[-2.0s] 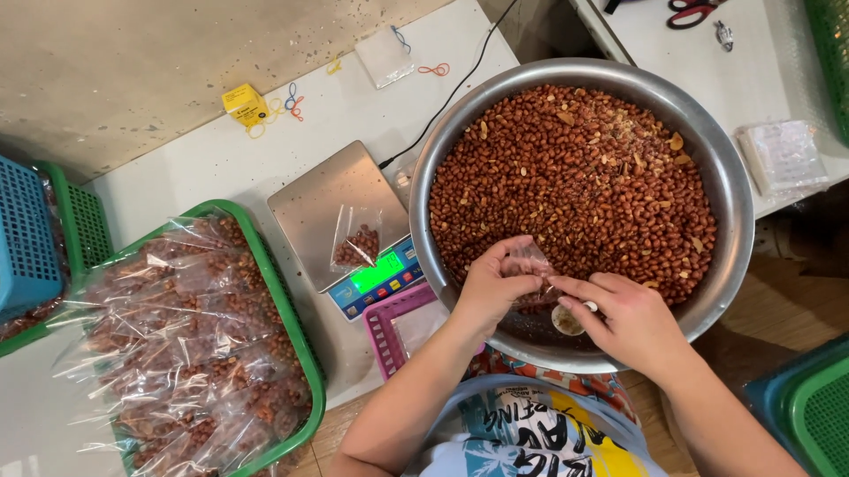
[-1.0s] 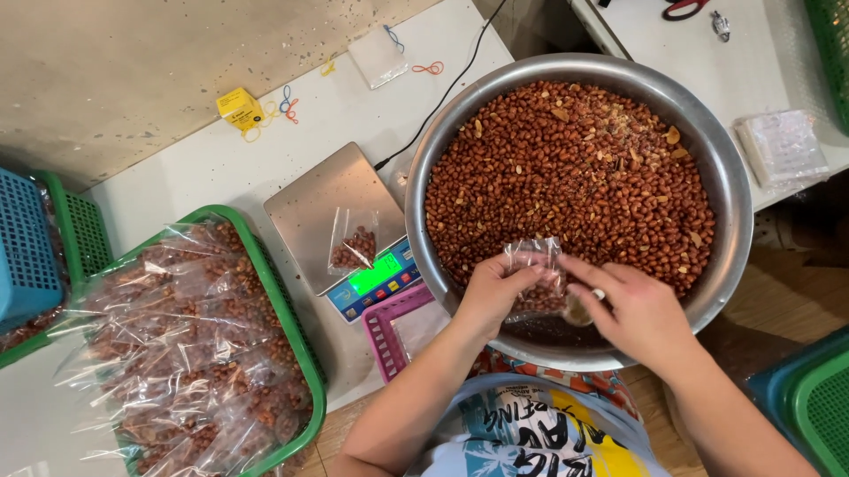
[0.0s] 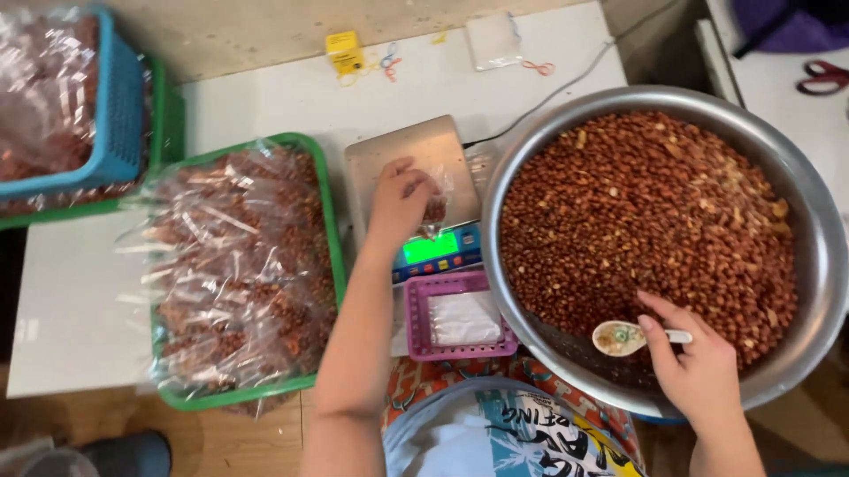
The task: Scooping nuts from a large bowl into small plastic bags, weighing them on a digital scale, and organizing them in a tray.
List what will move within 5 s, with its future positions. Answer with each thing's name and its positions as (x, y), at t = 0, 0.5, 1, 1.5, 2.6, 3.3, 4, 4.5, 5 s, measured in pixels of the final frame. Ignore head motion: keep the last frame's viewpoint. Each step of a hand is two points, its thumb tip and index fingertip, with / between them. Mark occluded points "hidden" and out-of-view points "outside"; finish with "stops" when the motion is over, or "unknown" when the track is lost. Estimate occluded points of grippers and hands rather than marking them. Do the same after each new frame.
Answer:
white soup spoon: (634, 338) (612, 337) (600, 293) (606, 312) (607, 295) (651, 306) (628, 306) (611, 290) (595, 309)
small clear bag of peanuts: (422, 201) (232, 212) (147, 321) (167, 316) (167, 316) (167, 316) (167, 316) hidden hidden
small clear bag of peanuts: (432, 215) (416, 212) (416, 212) (416, 212) (416, 212) (416, 212) (338, 174) (171, 321) hidden
small clear bag of peanuts: hidden hidden hidden hidden (460, 284) (591, 312) (402, 218) stops
left hand: (428, 185)/(440, 189) (244, 227)/(227, 204) (153, 327)/(128, 314) (445, 315)/(452, 303) (462, 282)/(460, 282) (604, 317)/(611, 290) (330, 192)/(345, 183) (182, 334)/(160, 316) (395, 307)/(403, 302)
right hand: (646, 321)/(642, 298) (600, 311)/(618, 298) (604, 292)/(612, 289) (608, 300)/(615, 318) (633, 285)/(613, 289) (658, 336)/(655, 324) (656, 319)/(649, 309) (632, 290)/(629, 284) (603, 305)/(608, 314)

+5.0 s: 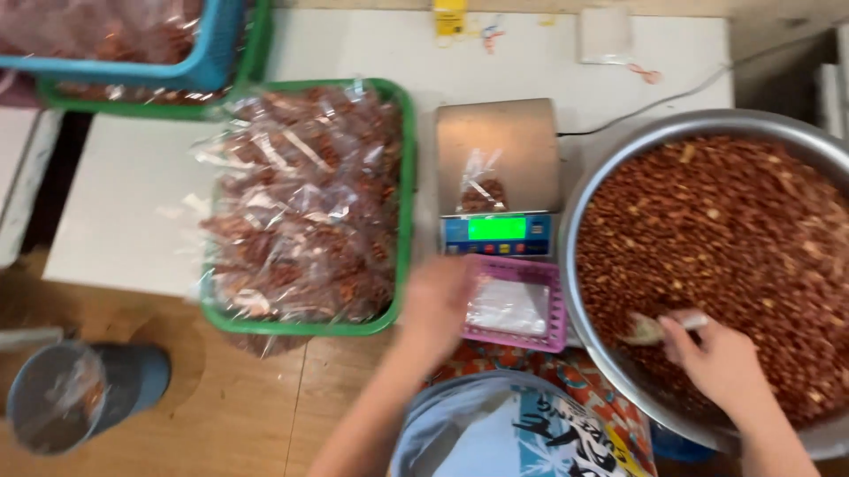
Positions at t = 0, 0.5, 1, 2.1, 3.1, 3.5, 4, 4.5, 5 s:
white soup spoon: (657, 327) (653, 292) (684, 309) (720, 306) (641, 314) (789, 316) (777, 315) (630, 321) (623, 311)
small clear bag of peanuts: (482, 187) (482, 187) (482, 187) (490, 183) (589, 231) (653, 306) (558, 231) (508, 183) (508, 183)
small clear bag of peanuts: hidden hidden (539, 264) (496, 170) (497, 188) (497, 188) (497, 188) (477, 113) (586, 210)
left hand: (472, 274)/(479, 272) (515, 307)/(513, 289) (525, 266)/(525, 266) (500, 172)/(507, 174) (586, 249)/(580, 213) (638, 339)/(664, 288) (569, 216)/(574, 227) (477, 122)/(478, 91) (615, 238)/(576, 176)
right hand: (669, 324)/(668, 335) (652, 285)/(642, 282) (716, 310)/(693, 306) (737, 323)/(733, 308) (669, 312)/(659, 307) (834, 335)/(819, 320) (794, 341)/(794, 333) (647, 327)/(641, 320) (646, 321)/(635, 308)

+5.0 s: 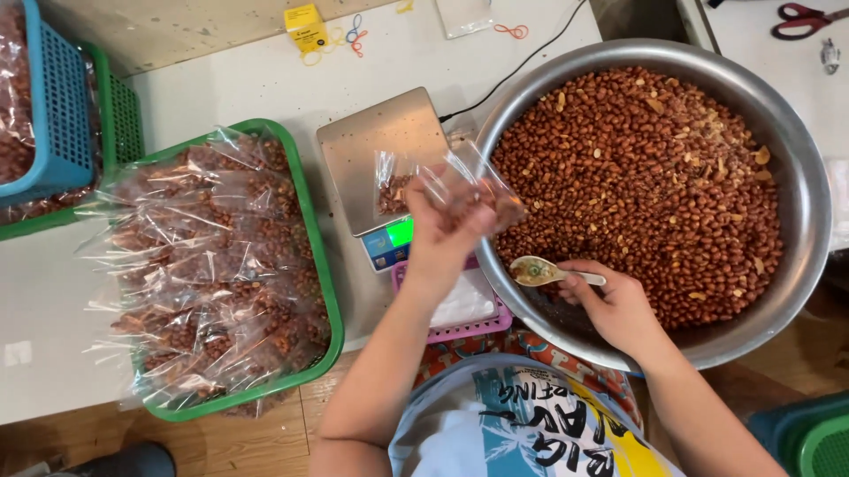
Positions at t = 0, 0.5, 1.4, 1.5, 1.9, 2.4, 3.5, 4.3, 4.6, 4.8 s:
white soup spoon: (548, 273) (607, 258) (618, 226) (609, 227) (619, 258) (573, 268) (605, 264) (584, 275) (586, 289) (608, 294)
small clear bag of peanuts: (394, 188) (394, 188) (167, 310) (178, 331) (158, 328) (212, 334) stops
small clear bag of peanuts: (475, 192) (495, 237) (401, 189) (401, 189) (401, 189) (401, 189) (401, 189) (372, 128) (513, 188) (571, 243)
small clear bag of peanuts: hidden hidden hidden hidden hidden hidden (573, 271) (401, 194) stops
left hand: (496, 218)/(446, 167) (505, 262)/(507, 223) (162, 320)/(155, 301) (187, 333)/(163, 321) (179, 309)/(133, 320) (460, 294)/(453, 273) (586, 290)/(592, 244) (375, 132)/(342, 100) (487, 168)/(486, 171) (591, 260)/(583, 213)
right hand: (570, 277)/(558, 267) (640, 272)/(622, 254) (646, 245)/(638, 230) (631, 245)/(633, 221) (625, 246)/(631, 251) (576, 249)/(585, 285) (626, 294)/(605, 273) (605, 290)/(595, 277) (596, 285)/(596, 278) (617, 279)/(613, 265)

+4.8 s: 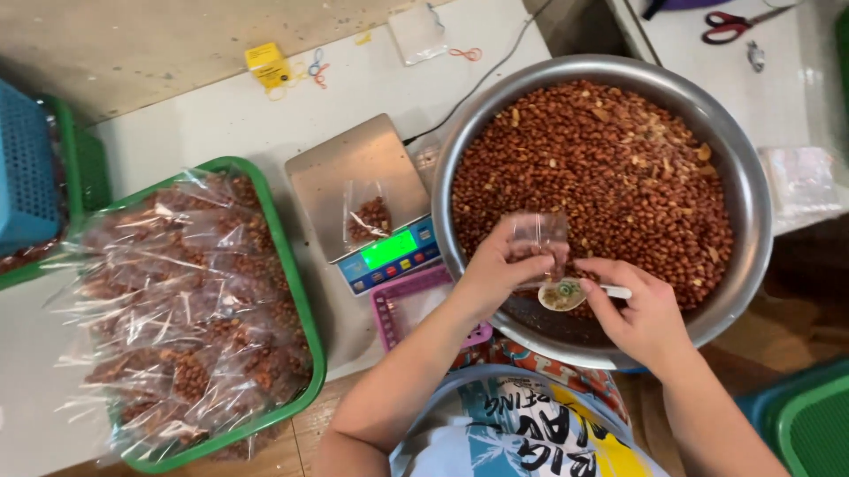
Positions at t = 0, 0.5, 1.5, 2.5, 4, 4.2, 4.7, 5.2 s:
white soup spoon: (574, 293) (582, 300) (584, 305) (599, 286) (551, 251) (564, 256) (571, 263) (586, 252)
small clear bag of peanuts: (537, 246) (552, 271) (546, 289) (393, 260) (369, 216) stops
small clear bag of peanuts: hidden hidden hidden hidden (416, 290) (429, 272) (542, 274) (363, 204)
left hand: (555, 262)/(544, 218) (562, 286)/(572, 254) (539, 236)/(562, 270) (388, 260)/(385, 263) (409, 296)/(419, 298) (444, 287)/(438, 269) (547, 291)/(556, 252) (363, 189)/(368, 196)
right hand: (581, 277)/(576, 264) (583, 287)/(569, 273) (581, 300)/(562, 265) (612, 274)/(609, 229) (556, 240)/(549, 242) (584, 244)/(571, 246) (587, 274)/(574, 269) (606, 262)/(598, 255)

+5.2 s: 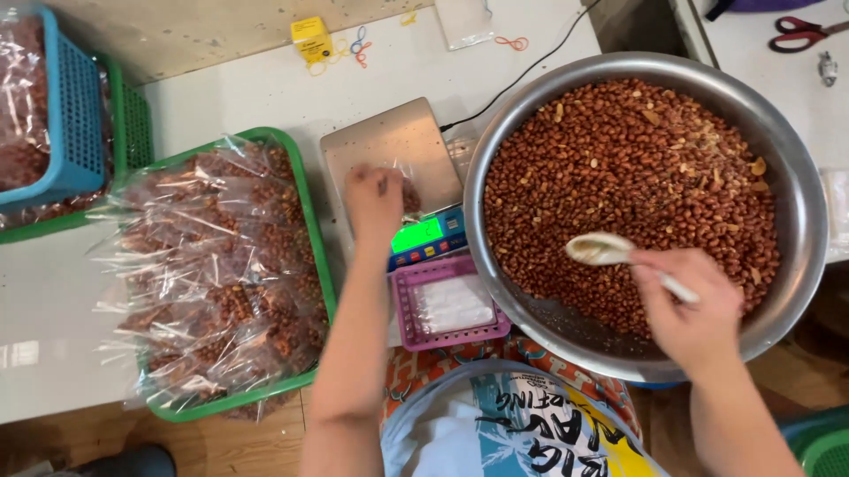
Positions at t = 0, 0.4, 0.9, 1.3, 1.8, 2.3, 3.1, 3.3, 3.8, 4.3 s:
white soup spoon: (621, 256) (572, 280) (600, 312) (609, 317) (616, 326) (608, 316) (556, 279) (552, 283) (543, 269) (648, 248)
small clear bag of peanuts: (402, 195) (421, 143) (568, 267) (579, 277) (576, 287) (571, 298) (387, 204) stops
small clear bag of peanuts: (393, 186) (403, 200) (403, 200) (403, 200) (403, 200) (403, 200) (392, 132) (456, 192) (514, 220) (547, 258)
left hand: (394, 171)/(397, 179) (408, 154)/(347, 113) (584, 279)/(576, 231) (580, 292)/(584, 241) (576, 262)/(597, 270) (582, 288)/(591, 298) (370, 137)/(369, 126) (432, 182)/(420, 166) (502, 229)/(495, 200) (540, 292)/(553, 240)
right hand: (641, 268)/(633, 260) (580, 283)/(578, 271) (604, 295)/(592, 280) (613, 298)/(597, 281) (618, 311)/(596, 278) (617, 304)/(598, 262) (569, 273)/(564, 267) (567, 272)/(562, 267) (560, 268)/(554, 264) (682, 261)/(672, 247)

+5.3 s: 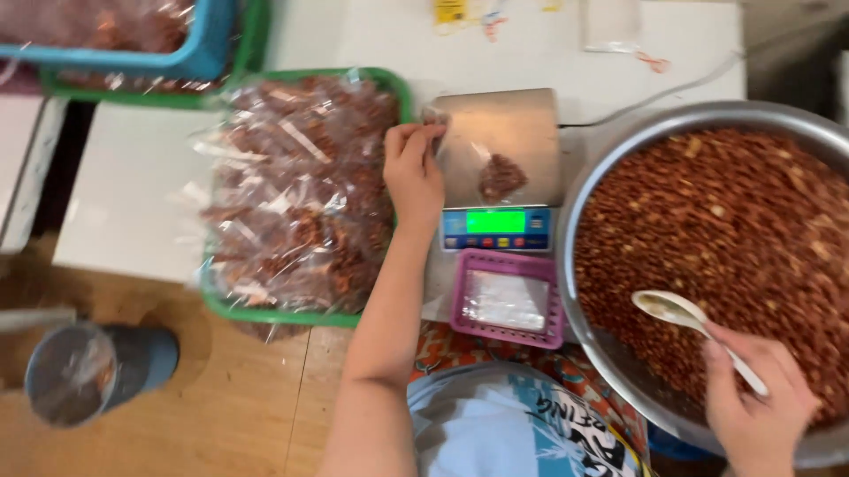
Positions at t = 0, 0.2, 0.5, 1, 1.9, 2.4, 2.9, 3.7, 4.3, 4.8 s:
white soup spoon: (690, 319) (681, 310) (653, 300) (645, 323) (711, 299) (706, 307) (637, 306) (759, 315) (767, 317) (700, 308)
small clear bag of peanuts: (430, 130) (337, 207) (294, 220) hidden hidden hidden hidden hidden hidden hidden
small clear bag of peanuts: (499, 176) (499, 176) (499, 176) (499, 176) (499, 176) (499, 176) (499, 176) (499, 176) (505, 180) (381, 169)
small clear bag of peanuts: hidden hidden hidden hidden (617, 289) (661, 320) (650, 279) (651, 301) (493, 176) (476, 177)
left hand: (421, 145)/(441, 129) (314, 207)/(326, 186) (319, 223)/(284, 209) (508, 296)/(509, 273) (602, 298)/(610, 276) (656, 315)/(672, 288) (645, 261)/(639, 269) (640, 291)/(634, 287) (518, 169)/(519, 176) (384, 178)/(384, 167)
right hand: (716, 341)/(714, 333) (706, 327)/(709, 316) (676, 315)/(679, 301) (655, 308)/(655, 321) (763, 301)/(741, 296) (725, 325)/(711, 309) (635, 284)/(639, 291) (798, 331)/(783, 314) (807, 350)/(801, 335) (733, 324)/(734, 312)

